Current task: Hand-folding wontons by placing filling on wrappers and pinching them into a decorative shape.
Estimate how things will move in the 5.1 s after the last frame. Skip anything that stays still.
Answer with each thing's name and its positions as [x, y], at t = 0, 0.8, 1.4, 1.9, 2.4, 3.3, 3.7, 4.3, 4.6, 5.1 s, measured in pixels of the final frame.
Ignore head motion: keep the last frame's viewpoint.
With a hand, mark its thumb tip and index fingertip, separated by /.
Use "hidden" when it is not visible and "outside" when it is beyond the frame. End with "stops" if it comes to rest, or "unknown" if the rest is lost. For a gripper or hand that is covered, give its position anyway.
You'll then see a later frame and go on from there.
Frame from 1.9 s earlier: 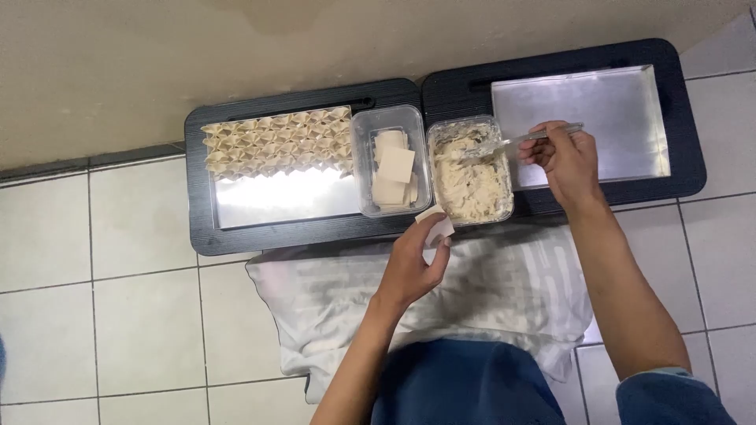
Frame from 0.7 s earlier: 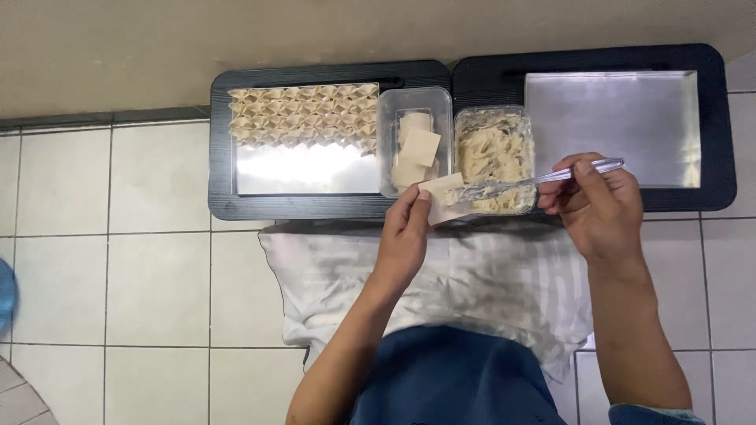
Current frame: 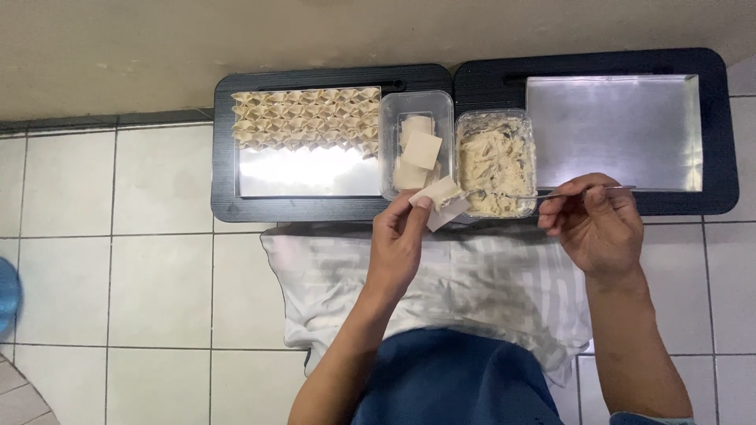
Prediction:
metal fork: [543, 196] [531, 187] [549, 197] [546, 202] [543, 206] [567, 200] [549, 189] [551, 168] [556, 168] [584, 157]
square wonton wrapper: [441, 202] [444, 200] [443, 199] [439, 193] [438, 191] [421, 185] [427, 199] [432, 210] [432, 209] [437, 207]
left hand: [427, 203]/[442, 200] [423, 205]/[449, 197] [422, 202]/[443, 196] [419, 201]/[447, 197] [420, 204]/[438, 210] [401, 198]/[425, 202] [410, 204]/[427, 196] [416, 213]/[431, 204] [415, 212]/[432, 203] [417, 212]/[437, 213]
right hand: [598, 187]/[570, 192] [575, 182]/[560, 182] [594, 203]/[577, 194] [583, 212]/[569, 205] [572, 221]/[561, 201] [624, 214]/[593, 200] [558, 180]/[543, 184] [575, 160]/[555, 162] [586, 161]/[566, 165] [621, 150]/[603, 152]

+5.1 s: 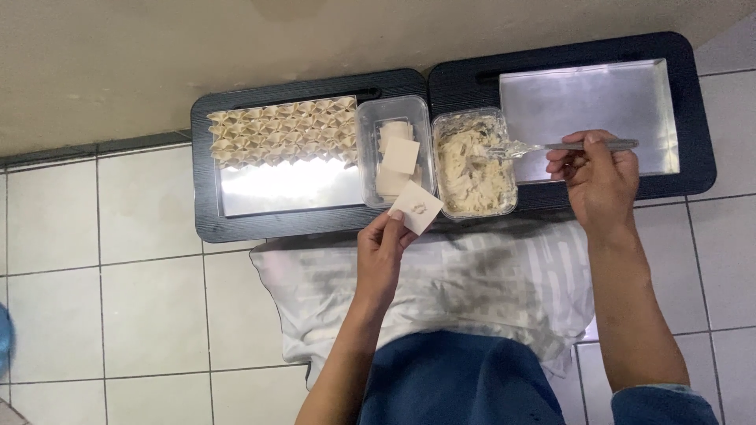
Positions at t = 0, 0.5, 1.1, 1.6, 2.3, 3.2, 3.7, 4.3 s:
metal fork: [555, 146] [503, 182] [517, 177] [515, 194] [513, 196] [514, 187] [516, 189] [518, 205]
square wonton wrapper: [416, 208] [427, 201] [423, 202] [412, 197] [418, 199] [415, 196] stops
left hand: [397, 215]/[417, 213] [410, 208]/[430, 219] [399, 210]/[426, 215] [392, 208]/[422, 199] [397, 215]/[425, 214] [397, 211]/[427, 209] [400, 218]/[424, 213] [390, 199]/[407, 224]
right hand: [589, 137]/[572, 141] [544, 157]/[528, 162] [562, 159]/[545, 162] [564, 193]/[539, 191] [559, 190]/[538, 194] [564, 185]/[545, 179] [562, 196]/[545, 188] [554, 218]/[539, 208]

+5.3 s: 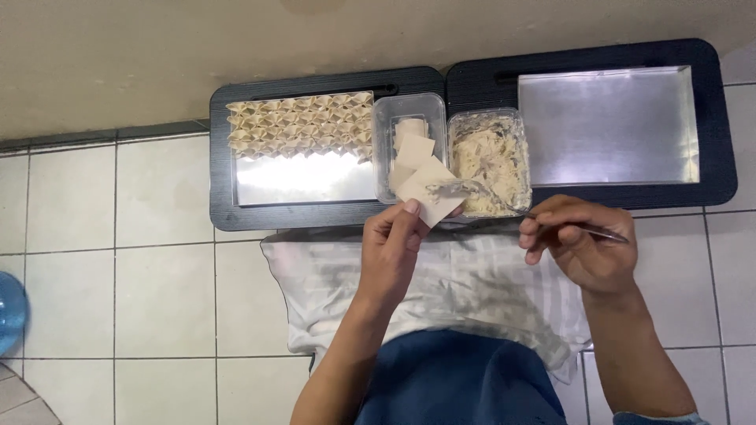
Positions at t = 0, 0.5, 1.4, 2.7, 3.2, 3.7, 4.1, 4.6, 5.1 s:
metal fork: [528, 214] [526, 203] [543, 210] [527, 210] [539, 219] [542, 220] [543, 222] [536, 217] [526, 216]
left hand: [412, 206]/[422, 236] [406, 204]/[436, 195] [410, 204]/[441, 198] [414, 198]/[447, 189] [409, 201]/[437, 194] [409, 205]/[438, 200] [410, 203]/[434, 205] [418, 206]/[442, 210] [412, 195]/[425, 221]

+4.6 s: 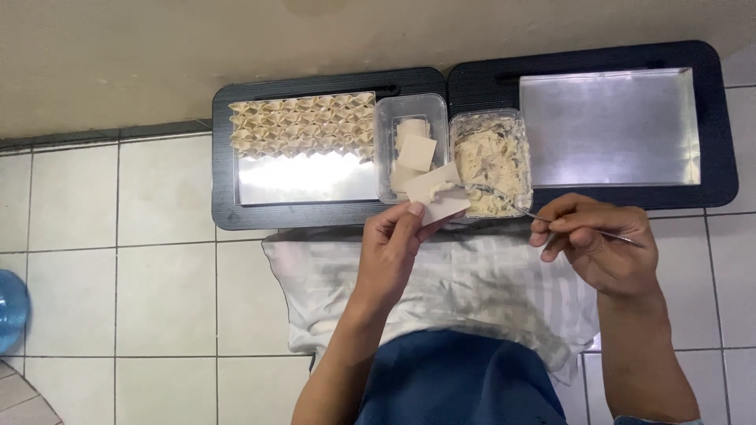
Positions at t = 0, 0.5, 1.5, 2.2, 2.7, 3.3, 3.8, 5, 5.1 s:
metal fork: [536, 217] [526, 216] [537, 219] [538, 225] [532, 232] [601, 191] [534, 191] [554, 163] [554, 163]
square wonton wrapper: [436, 194] [430, 188] [426, 187] [412, 187] [418, 184] [418, 193] [425, 204] stops
left hand: [418, 207]/[443, 210] [413, 195]/[426, 222] [404, 196]/[432, 203] [387, 193]/[416, 204] [397, 193]/[417, 204] [393, 196]/[420, 196] [403, 205]/[423, 197] stops
right hand: [578, 233]/[560, 225] [559, 231]/[544, 223] [562, 232]/[545, 215] [568, 241]/[548, 217] [554, 250]/[538, 227] [616, 195]/[611, 180] [528, 192]/[518, 185] [572, 159]/[558, 158] [574, 158]/[560, 157]

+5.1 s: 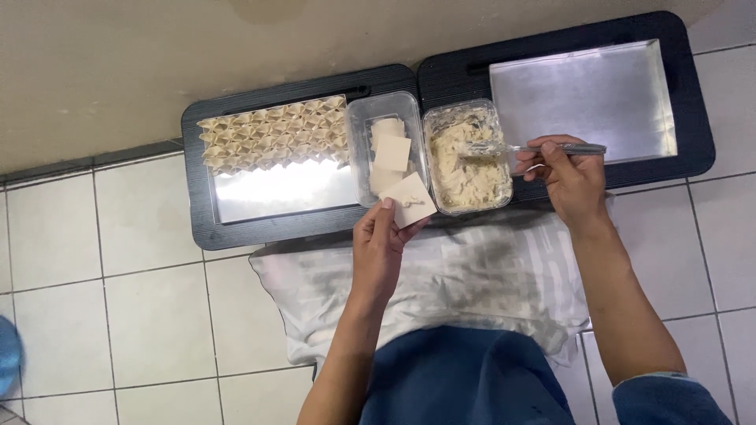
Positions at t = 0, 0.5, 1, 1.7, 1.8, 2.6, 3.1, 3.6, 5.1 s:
metal fork: [529, 149] [535, 146] [536, 150] [554, 148] [546, 146] [524, 158] [521, 174] [525, 160] [547, 157]
right hand: [548, 142]/[534, 143] [548, 141]/[541, 140] [542, 147]/[539, 144] [568, 141]/[561, 141] [554, 140]/[550, 137] [521, 161]/[517, 155] [525, 174]/[516, 170] [532, 151]/[526, 154] [571, 154]/[554, 149]

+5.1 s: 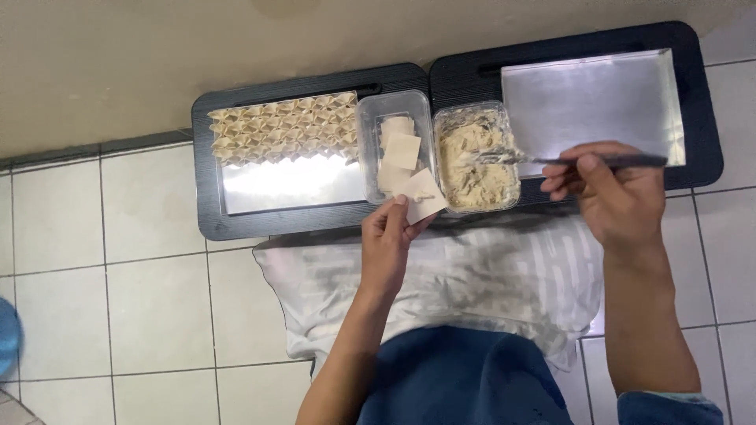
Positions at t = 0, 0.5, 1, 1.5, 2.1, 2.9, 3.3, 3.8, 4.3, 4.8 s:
metal fork: [561, 161] [519, 202] [521, 210] [517, 207] [513, 214] [516, 209] [518, 210] [511, 214] [509, 219] [497, 208]
square wonton wrapper: [419, 197] [415, 192] [407, 188] [415, 187] [409, 189] [404, 191] [412, 189] [410, 188] stops
left hand: [400, 197]/[424, 204] [396, 196]/[420, 208] [388, 200]/[414, 184] [400, 201]/[423, 212] [392, 204]/[414, 208] [388, 204]/[416, 206] [394, 203]/[421, 196] [393, 201]/[423, 199] [392, 206]/[418, 191] [387, 202]/[418, 210]
right hand: [587, 159]/[569, 153] [538, 210]/[525, 198] [530, 223]/[518, 204] [527, 226]/[519, 215] [524, 228]/[510, 206] [538, 217]/[521, 202] [531, 226]/[517, 210] [521, 225]/[510, 215] [517, 232]/[504, 209] [525, 222]/[506, 213]

